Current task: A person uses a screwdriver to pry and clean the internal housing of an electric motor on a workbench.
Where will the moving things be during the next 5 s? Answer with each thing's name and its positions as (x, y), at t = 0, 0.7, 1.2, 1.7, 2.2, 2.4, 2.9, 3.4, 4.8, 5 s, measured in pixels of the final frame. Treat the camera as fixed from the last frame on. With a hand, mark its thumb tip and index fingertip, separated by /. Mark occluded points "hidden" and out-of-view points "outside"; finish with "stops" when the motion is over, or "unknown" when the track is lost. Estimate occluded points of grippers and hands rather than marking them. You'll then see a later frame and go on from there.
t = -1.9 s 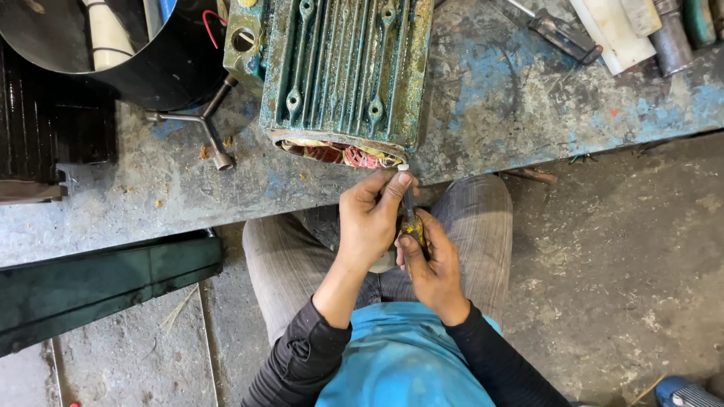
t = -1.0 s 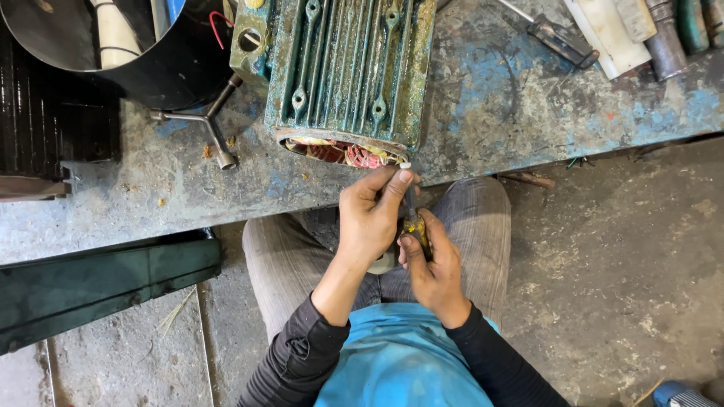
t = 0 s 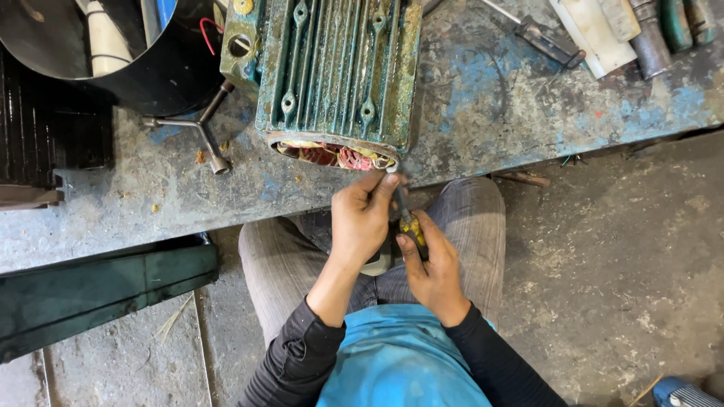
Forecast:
yellow and black handled chisel-like screwdriver: (408, 220) (442, 214) (444, 216) (433, 212) (412, 206) (406, 205) (402, 202) (437, 233) (441, 202) (425, 201)
left hand: (398, 174)/(406, 184) (408, 177)/(415, 183) (407, 179)/(427, 182) (400, 177)/(420, 182) (382, 174)/(400, 180) (377, 174)/(396, 177) (374, 178)/(392, 174) (382, 198)/(399, 205) (398, 174)/(359, 175) (404, 176)/(368, 185)
right hand: (400, 235)/(411, 209) (437, 229)/(443, 203) (476, 259)/(471, 235) (465, 254)/(457, 230) (443, 243)/(434, 219) (435, 239)/(426, 218) (431, 237)/(422, 215) (480, 268)/(469, 234) (450, 227)/(434, 181) (434, 224)/(416, 180)

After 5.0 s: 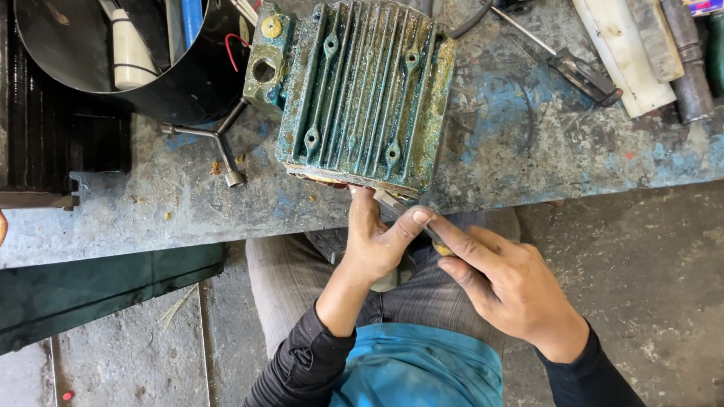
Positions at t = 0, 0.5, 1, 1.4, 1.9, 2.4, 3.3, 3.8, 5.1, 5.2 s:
green finned electric motor housing: (364, 97) (363, 95) (364, 101) (372, 101) (369, 100) (360, 103) (328, 112) (334, 109) (361, 107) (361, 107)
yellow and black handled chisel-like screwdriver: (439, 240) (442, 248) (445, 258) (448, 264) (463, 264) (503, 265) (410, 237) (418, 229) (560, 230) (527, 246)
left hand: (419, 210)/(382, 214) (399, 209)/(383, 203) (401, 200)/(377, 219) (409, 203)/(389, 216) (435, 205)/(404, 206) (428, 210)/(396, 207) (361, 187)/(375, 170) (375, 190)/(381, 190) (263, 187)/(268, 168) (302, 178)/(278, 117)
right hand: (447, 264)/(432, 218) (454, 273)/(433, 221) (456, 291)/(438, 229) (456, 293)/(441, 231) (468, 291)/(463, 239) (505, 286)/(508, 244) (454, 264)/(414, 214) (456, 251)/(423, 199) (567, 289)/(573, 214) (527, 294)/(545, 236)

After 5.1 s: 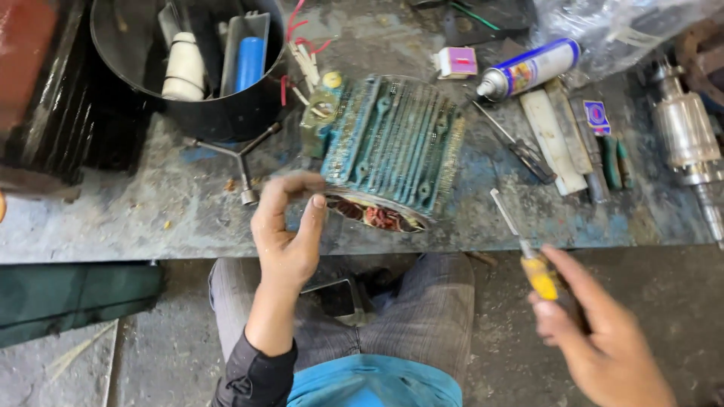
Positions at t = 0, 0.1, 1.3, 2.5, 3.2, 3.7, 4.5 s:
yellow and black handled chisel-like screwdriver: (533, 262) (506, 276) (468, 270) (441, 269) (451, 251) (458, 242) (457, 234)
left hand: (319, 197)/(321, 183) (359, 194)/(346, 143) (426, 207)/(405, 154) (423, 201)/(404, 154) stops
right hand: (540, 307)/(541, 252) (507, 314)/(518, 269) (473, 305)/(464, 253) (421, 308)/(430, 249) (434, 289)/(441, 229) (441, 271)/(448, 217) (439, 265)/(448, 210)

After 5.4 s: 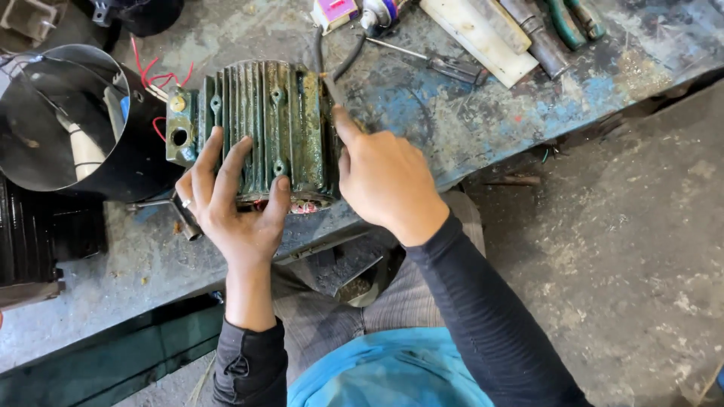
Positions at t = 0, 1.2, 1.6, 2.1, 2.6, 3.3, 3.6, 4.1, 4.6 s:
yellow and black handled chisel-like screwdriver: (351, 130) (346, 169) (359, 156) (341, 116) (363, 191) (380, 216) (380, 222) (365, 234) (365, 215)
right hand: (346, 155)/(337, 105) (351, 199)/(345, 146) (361, 185)/(354, 132) (344, 139)/(339, 92) (370, 219)/(354, 167) (388, 243)/(376, 197) (393, 243)/(374, 203) (375, 251)/(361, 211) (364, 239)/(362, 190)

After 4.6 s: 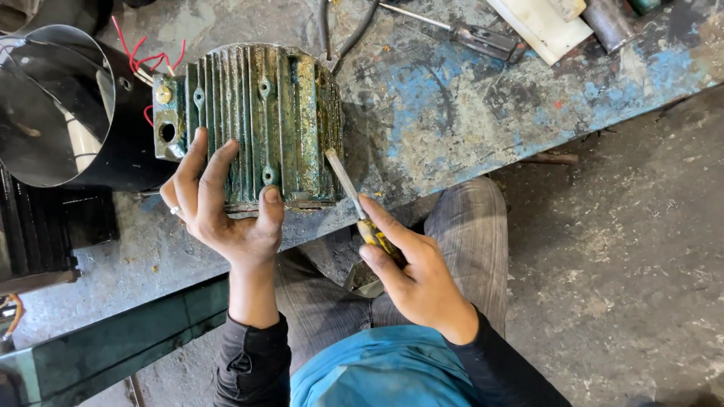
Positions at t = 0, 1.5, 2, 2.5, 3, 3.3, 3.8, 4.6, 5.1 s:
green finned electric motor housing: (256, 128) (256, 127) (257, 130) (261, 132) (261, 132) (261, 132) (265, 130) (261, 134) (295, 212)
yellow and black handled chisel-like screwdriver: (366, 225) (358, 194) (357, 184) (392, 262) (394, 295) (411, 255) (372, 209) (426, 213) (464, 257)
left hand: (270, 189)/(234, 146) (269, 189)/(234, 145) (271, 190)/(234, 145) (341, 248)/(317, 194) (291, 265)/(303, 271) (269, 254)/(274, 275) (334, 218)/(303, 215) (353, 181)/(329, 161) (338, 300)/(317, 252)
right hand: (364, 252)/(365, 195) (360, 218)/(353, 162) (355, 209)/(363, 160) (394, 285)/(395, 248) (396, 314)/(385, 291) (411, 280)/(411, 236) (381, 242)/(364, 186) (427, 235)/(427, 196) (465, 280)/(474, 236)

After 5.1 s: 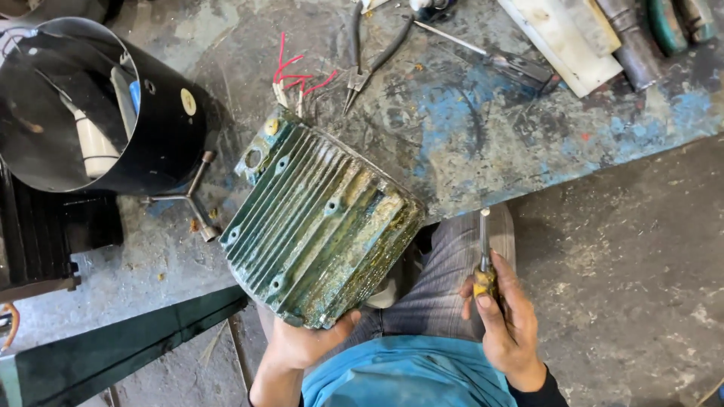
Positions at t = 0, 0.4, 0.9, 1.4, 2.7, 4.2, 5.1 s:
yellow and black handled chisel-like screwdriver: (484, 276) (424, 306) (405, 322) (405, 336) (390, 345) (411, 311) (425, 312)
left hand: (355, 314)/(334, 264) (356, 309)/(340, 263) (367, 305)/(355, 282) (367, 303)/(348, 257) (373, 304)/(368, 308) (371, 308)/(367, 295) (376, 307)/(375, 303)
right hand: (485, 298)/(494, 255) (417, 325)/(417, 300) (410, 327)/(392, 312) (410, 319)/(389, 339) (398, 320)/(378, 351) (411, 294)/(397, 322) (424, 279)/(416, 320)

